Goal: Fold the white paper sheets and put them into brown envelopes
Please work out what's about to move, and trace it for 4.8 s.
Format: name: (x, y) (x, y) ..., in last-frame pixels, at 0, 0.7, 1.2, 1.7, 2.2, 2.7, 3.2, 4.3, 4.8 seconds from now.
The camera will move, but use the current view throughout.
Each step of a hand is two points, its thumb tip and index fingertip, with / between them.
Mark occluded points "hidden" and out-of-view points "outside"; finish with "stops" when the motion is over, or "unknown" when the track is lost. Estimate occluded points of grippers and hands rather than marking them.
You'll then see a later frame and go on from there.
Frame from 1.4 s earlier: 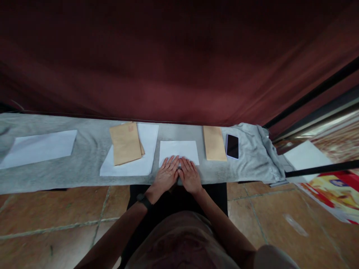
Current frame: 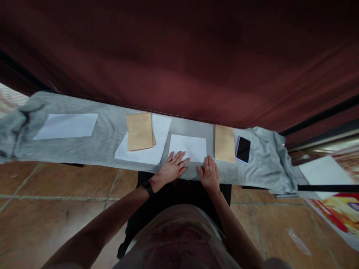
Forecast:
left hand: (185, 169)/(190, 160) (181, 164)/(183, 157) (173, 161)/(182, 157) (184, 160)/(186, 150) (182, 144)/(181, 136) (181, 143)/(181, 136) (182, 140)/(182, 136) (186, 145)/(185, 136) (184, 144)/(182, 135)
right hand: (199, 168)/(206, 158) (201, 168)/(205, 158) (200, 168)/(201, 158) (187, 158)/(187, 150) (191, 152)/(193, 144) (196, 153)/(201, 145) (191, 160)/(192, 151) (192, 146)/(195, 139) (197, 149)/(203, 142)

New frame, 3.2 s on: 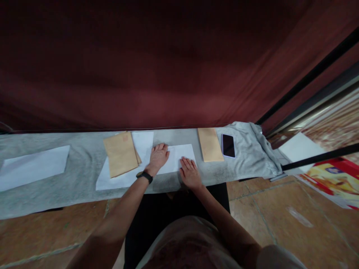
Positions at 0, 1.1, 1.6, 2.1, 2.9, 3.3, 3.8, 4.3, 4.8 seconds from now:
left hand: (168, 152)/(168, 147) (173, 156)/(170, 147) (171, 155)/(168, 147) (170, 152)/(169, 147) (160, 157)/(159, 158) (162, 165)/(162, 164) (163, 164)/(163, 162) (165, 160)/(163, 164) (166, 161)/(165, 155)
right hand: (181, 169)/(180, 160) (179, 155)/(181, 147) (184, 157)/(189, 148) (188, 164)/(189, 155) (192, 164)/(189, 156) (191, 171)/(182, 161) (189, 163)/(187, 163) (189, 160)/(189, 154) (189, 160)/(189, 154)

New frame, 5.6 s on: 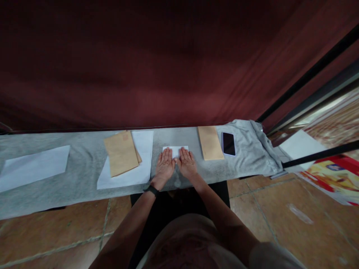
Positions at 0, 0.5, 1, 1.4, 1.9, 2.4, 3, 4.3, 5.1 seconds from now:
left hand: (172, 160)/(171, 151) (170, 161)/(165, 151) (166, 163)/(162, 154) (165, 165)/(162, 155) (177, 171)/(180, 160) (176, 168)/(177, 157) (176, 167)/(173, 156) (173, 166)/(166, 156) (177, 163)/(177, 153)
right hand: (177, 160)/(180, 150) (181, 160)/(187, 150) (187, 160)/(189, 152) (190, 161)/(190, 152) (180, 163)/(177, 157) (179, 164)/(179, 156) (182, 163)/(184, 155) (184, 163)/(186, 155) (180, 159)/(179, 153)

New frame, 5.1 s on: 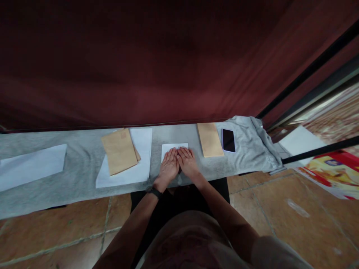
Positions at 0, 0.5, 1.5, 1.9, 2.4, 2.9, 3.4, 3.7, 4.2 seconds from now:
left hand: (176, 160)/(177, 151) (174, 157)/(174, 148) (172, 156)/(167, 147) (170, 157)/(166, 147) (166, 158)/(165, 148) (163, 161)/(165, 149) (180, 169)/(177, 157) (177, 169)/(177, 158) (173, 169)/(169, 158)
right hand: (179, 157)/(178, 151) (178, 154)/(178, 147) (181, 154)/(185, 145) (185, 154)/(187, 146) (190, 156)/(189, 147) (191, 156)/(189, 148) (188, 156)/(188, 148) (178, 164)/(177, 156) (184, 166)/(186, 155)

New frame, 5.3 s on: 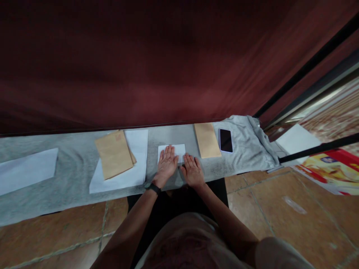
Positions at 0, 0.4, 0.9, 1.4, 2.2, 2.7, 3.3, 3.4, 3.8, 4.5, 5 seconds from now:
folded white paper sheet: (172, 154) (172, 154) (172, 154) (172, 154) (172, 154) (165, 145) (172, 157) stops
left hand: (176, 158)/(173, 148) (171, 158)/(169, 148) (170, 158)/(166, 148) (166, 160)/(160, 150) (176, 166)/(170, 155) (165, 152)/(168, 154) (162, 165)/(157, 157) (163, 167)/(157, 157) (162, 168)/(160, 161) (170, 173)/(169, 161) (167, 174)/(160, 163)
right hand: (182, 167)/(184, 157) (177, 160)/(177, 152) (178, 156)/(181, 147) (181, 156)/(185, 147) (186, 153)/(184, 151) (181, 151)/(180, 147) (186, 157)/(186, 147) (185, 156)/(185, 147) (185, 155)/(185, 147) (173, 173)/(174, 161) (180, 173)/(182, 160)

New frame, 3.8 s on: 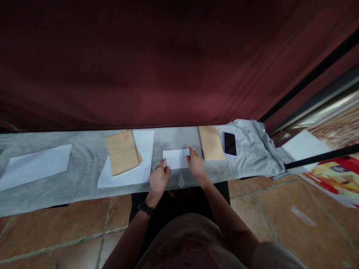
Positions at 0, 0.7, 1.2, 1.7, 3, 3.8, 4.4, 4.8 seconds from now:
left hand: (166, 168)/(164, 161) (174, 173)/(173, 161) (171, 174)/(165, 162) (178, 166)/(179, 156) (178, 163)/(172, 152) (177, 164)/(174, 153) (181, 175)/(185, 163) (182, 178)/(186, 167)
right hand: (189, 156)/(189, 148) (177, 173)/(178, 161) (183, 174)/(186, 161) (181, 164)/(180, 156) (185, 161)/(187, 152) (181, 169)/(181, 158) (183, 170)/(184, 158) (186, 170)/(188, 159)

